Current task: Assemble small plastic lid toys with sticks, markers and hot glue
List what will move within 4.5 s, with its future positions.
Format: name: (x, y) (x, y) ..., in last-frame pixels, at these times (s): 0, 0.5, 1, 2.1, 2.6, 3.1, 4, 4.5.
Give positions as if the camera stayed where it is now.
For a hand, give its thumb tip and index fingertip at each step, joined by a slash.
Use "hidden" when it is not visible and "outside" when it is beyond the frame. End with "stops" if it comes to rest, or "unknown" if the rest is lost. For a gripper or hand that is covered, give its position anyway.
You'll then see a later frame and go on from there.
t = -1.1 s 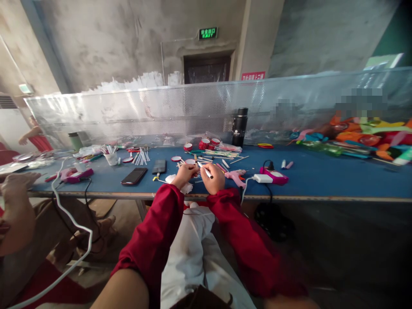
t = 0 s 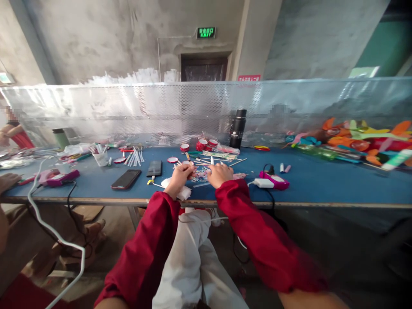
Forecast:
white marker with black end: (212, 163) (213, 167) (215, 172) stops
small plastic lid toy with stick: (187, 164) (188, 165) (190, 165) (188, 158) (181, 159) (199, 164) (201, 172) (200, 172)
pink hot glue gun: (239, 177) (239, 177) (239, 177) (239, 179) (252, 146) (229, 185) (222, 187) (222, 187)
left hand: (197, 166)/(196, 169) (197, 166)/(194, 171) (194, 164)/(195, 165) (190, 154)/(189, 155) (185, 157)/(186, 158) (201, 162)/(201, 164) (201, 168)/(200, 170) (199, 167)/(199, 170)
right hand: (209, 172)/(208, 170) (202, 169)/(201, 172) (197, 169)/(196, 175) (234, 183)/(237, 186) (247, 146)/(246, 156) (237, 190)/(223, 193) (225, 192)/(220, 201) (225, 193)/(220, 202)

